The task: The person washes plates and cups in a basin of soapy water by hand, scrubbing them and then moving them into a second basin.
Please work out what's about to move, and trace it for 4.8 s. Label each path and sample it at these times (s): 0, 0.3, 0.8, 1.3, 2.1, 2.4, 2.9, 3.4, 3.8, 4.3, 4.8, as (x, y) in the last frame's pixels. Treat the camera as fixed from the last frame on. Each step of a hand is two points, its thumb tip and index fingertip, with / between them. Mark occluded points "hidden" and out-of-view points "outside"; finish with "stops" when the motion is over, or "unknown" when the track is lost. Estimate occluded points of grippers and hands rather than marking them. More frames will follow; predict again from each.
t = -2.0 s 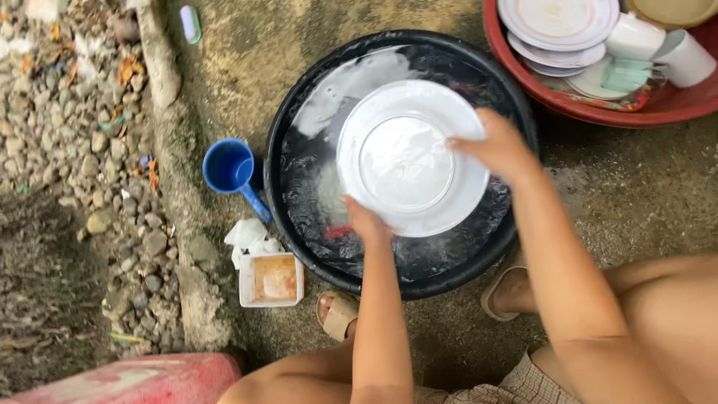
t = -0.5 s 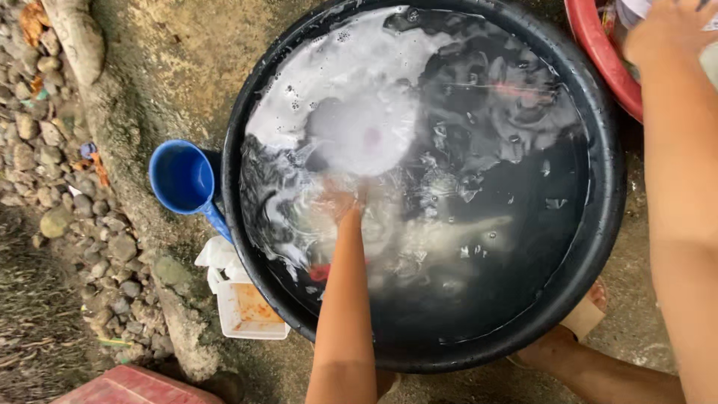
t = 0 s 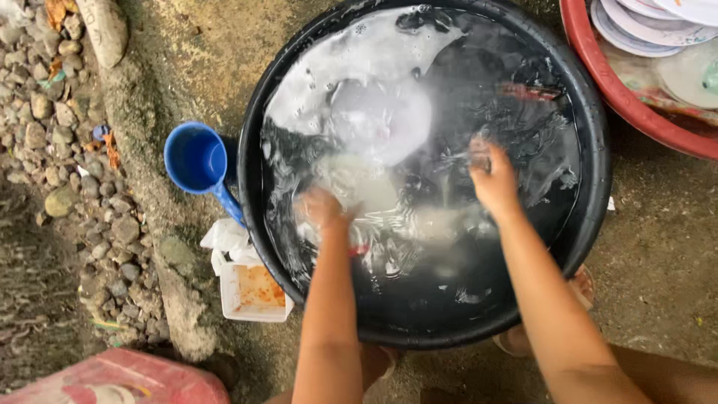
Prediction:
white cup: hidden (365, 227) (357, 263) (408, 314) (414, 394) (379, 379) (398, 384) (361, 387) (350, 316) (389, 280) (410, 281)
left hand: (333, 196)/(314, 184) (335, 230)/(325, 212) (355, 276)/(332, 245) (387, 296)/(357, 274) (361, 331)/(362, 298) (349, 312)/(347, 286) (356, 341)/(344, 307) (337, 318)/(324, 289) (334, 292)/(310, 272) (378, 273)/(356, 259) (384, 277)/(375, 258)
right hand: (475, 163)/(478, 143) (421, 218)/(421, 203) (444, 229)/(444, 223) (421, 258)/(404, 266) (396, 366)/(383, 343) (385, 369)/(373, 332) (388, 334)/(391, 314) (379, 395)/(374, 363) (472, 256)/(489, 218) (446, 259)/(428, 265) (406, 271)/(404, 262)

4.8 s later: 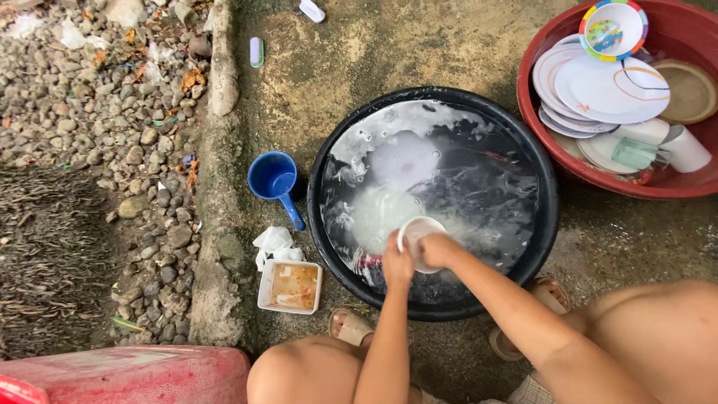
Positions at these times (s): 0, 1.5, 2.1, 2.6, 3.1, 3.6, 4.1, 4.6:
white cup: (423, 241) (424, 221) (447, 216) (572, 124) (590, 151) (597, 152) stops
white bowl with floral rim: hidden hidden hidden hidden (384, 226) (391, 225) (387, 201) (406, 209)
left hand: (405, 239)/(399, 230) (410, 219)/(414, 218) (413, 201)/(431, 199) (417, 179)/(413, 178) (368, 203)/(357, 202) (366, 224)/(359, 222) (378, 211)/(372, 208) (373, 225)/(365, 216)
right hand: (418, 251)/(417, 248) (479, 221)/(471, 224) (452, 206)/(457, 189) (563, 138)/(578, 119) (577, 155)/(595, 141) (546, 150)/(570, 125) (436, 217)/(445, 195) (402, 223)/(388, 220)

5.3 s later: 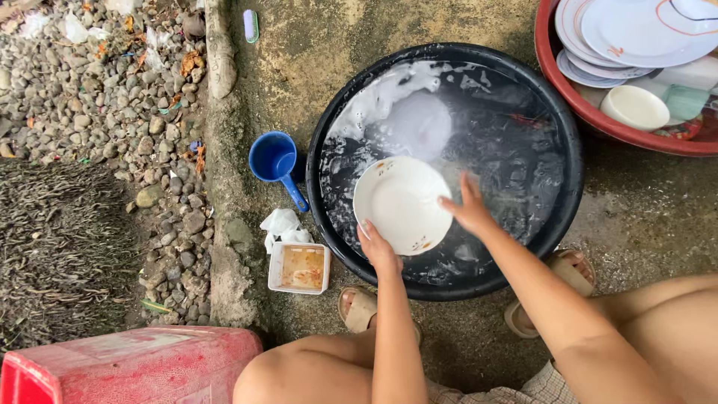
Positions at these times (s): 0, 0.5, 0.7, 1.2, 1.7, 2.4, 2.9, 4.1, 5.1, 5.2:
white bowl with floral rim: (403, 205) (406, 194) (411, 179) (411, 185) (412, 178) (490, 91) (574, 82) (606, 79) stops
small lavender flowered plate: (414, 126) (414, 126) (414, 126) (414, 126) (414, 126) (414, 126) (414, 126) (383, 146) (448, 204) (437, 208)
left hand: (368, 223)/(366, 216) (361, 179)/(382, 176) (361, 172)/(372, 170) (387, 176)/(392, 180) (376, 177)/(387, 180) (417, 139)/(410, 139) (394, 163)/(385, 164) (371, 172)/(349, 174) (392, 235)/(378, 225) (396, 233)/(394, 223)
right hand: (437, 203)/(455, 176) (436, 190)/(417, 180) (456, 186)/(451, 165) (419, 167)/(408, 172) (395, 175)/(388, 152) (521, 107)/(507, 90) (592, 103)/(582, 90) (527, 131)/(537, 101) (472, 205)/(486, 189) (462, 210)/(473, 192)

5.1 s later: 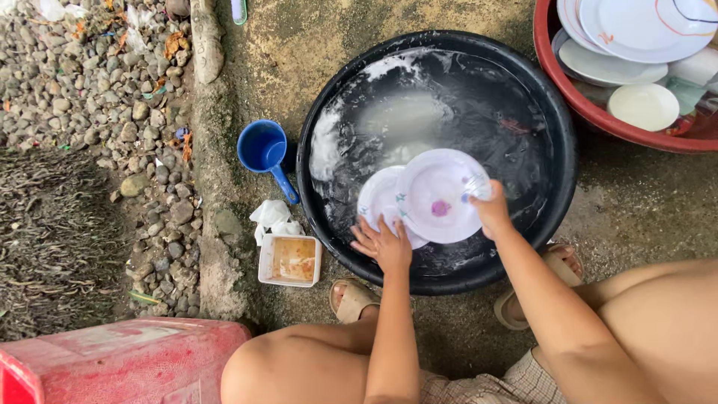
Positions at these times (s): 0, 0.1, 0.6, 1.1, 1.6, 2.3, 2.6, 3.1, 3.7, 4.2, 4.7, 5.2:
small lavender flowered plate: (443, 195) (433, 199) (440, 205) (415, 197) (399, 217) (411, 212) (409, 197) (423, 186) (582, 88) (601, 99) (608, 109) (613, 98)
small lavender flowered plate: (385, 205) (381, 206) (378, 217) (412, 251) (412, 146) (412, 146) (412, 146) (412, 146) (412, 146) (412, 146) (425, 138) (420, 121)
left hand: (388, 226)/(374, 216) (391, 223)/(390, 214) (396, 218)/(404, 210) (380, 211)/(383, 205) (347, 214)/(368, 210) (394, 211)/(392, 208) (369, 193)/(379, 199) (374, 192)/(383, 192) (403, 208)/(376, 207) (410, 214)/(391, 205) (400, 193)/(386, 196) (402, 195)/(388, 197)
right hand: (467, 196)/(481, 180) (457, 201)/(468, 184) (404, 206)/(402, 179) (433, 205)/(447, 167) (436, 216)/(405, 218) (428, 205)/(440, 187) (402, 191)/(412, 160) (439, 162)/(459, 139) (610, 93)/(600, 82) (564, 114)/(589, 98) (593, 130)/(614, 117) (546, 135)/(554, 114)

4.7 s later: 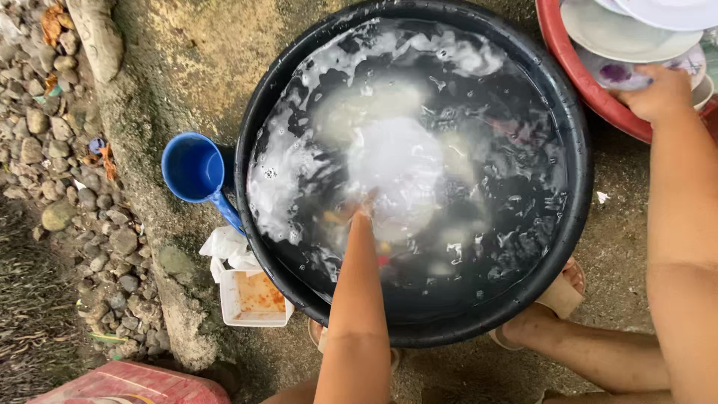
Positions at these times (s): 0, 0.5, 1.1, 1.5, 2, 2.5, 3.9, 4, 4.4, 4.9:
small lavender flowered plate: (634, 70) (670, 82) stops
small lavender flowered plate: (395, 174) (387, 208) outside outside outside (355, 374) (377, 262) (406, 229) (640, 27) (673, 57)
left hand: (370, 189)/(355, 192) (373, 206)/(356, 208) (321, 267)/(299, 259) (345, 290)/(336, 272) (352, 305)/(335, 292) (318, 286)/(322, 267) (325, 254)/(326, 237) (341, 232)/(340, 216) (401, 201)/(389, 191) (348, 202)/(331, 192)
right hand: (609, 95)/(636, 74) (558, 127)/(573, 100) (414, 225)/(400, 237) (367, 275)/(364, 236) (422, 262)/(442, 225) (476, 265)/(457, 251) (427, 220)/(447, 176) (444, 212)/(439, 174) (673, 50)/(660, 5) (598, 79)/(619, 49)

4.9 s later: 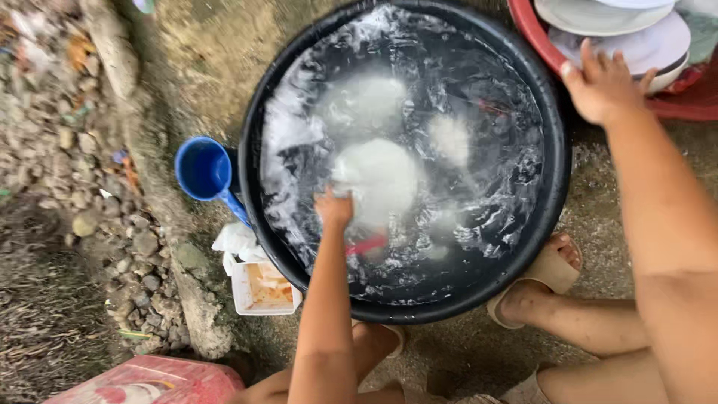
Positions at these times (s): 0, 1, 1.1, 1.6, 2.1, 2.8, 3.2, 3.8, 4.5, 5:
plain cream plate: (375, 182) (372, 172) (364, 180) (360, 246) (395, 276) (391, 268) (374, 282) (384, 279) (309, 260) (308, 268)
left hand: (350, 195)/(335, 186) (353, 186)/(344, 181) (344, 194)/(336, 186) (314, 258)/(305, 247) (330, 285)/(335, 267) (323, 272)/(356, 256) (308, 288)/(328, 273) (327, 274)/(344, 272) (245, 272)/(259, 264) (251, 285)/(264, 274)

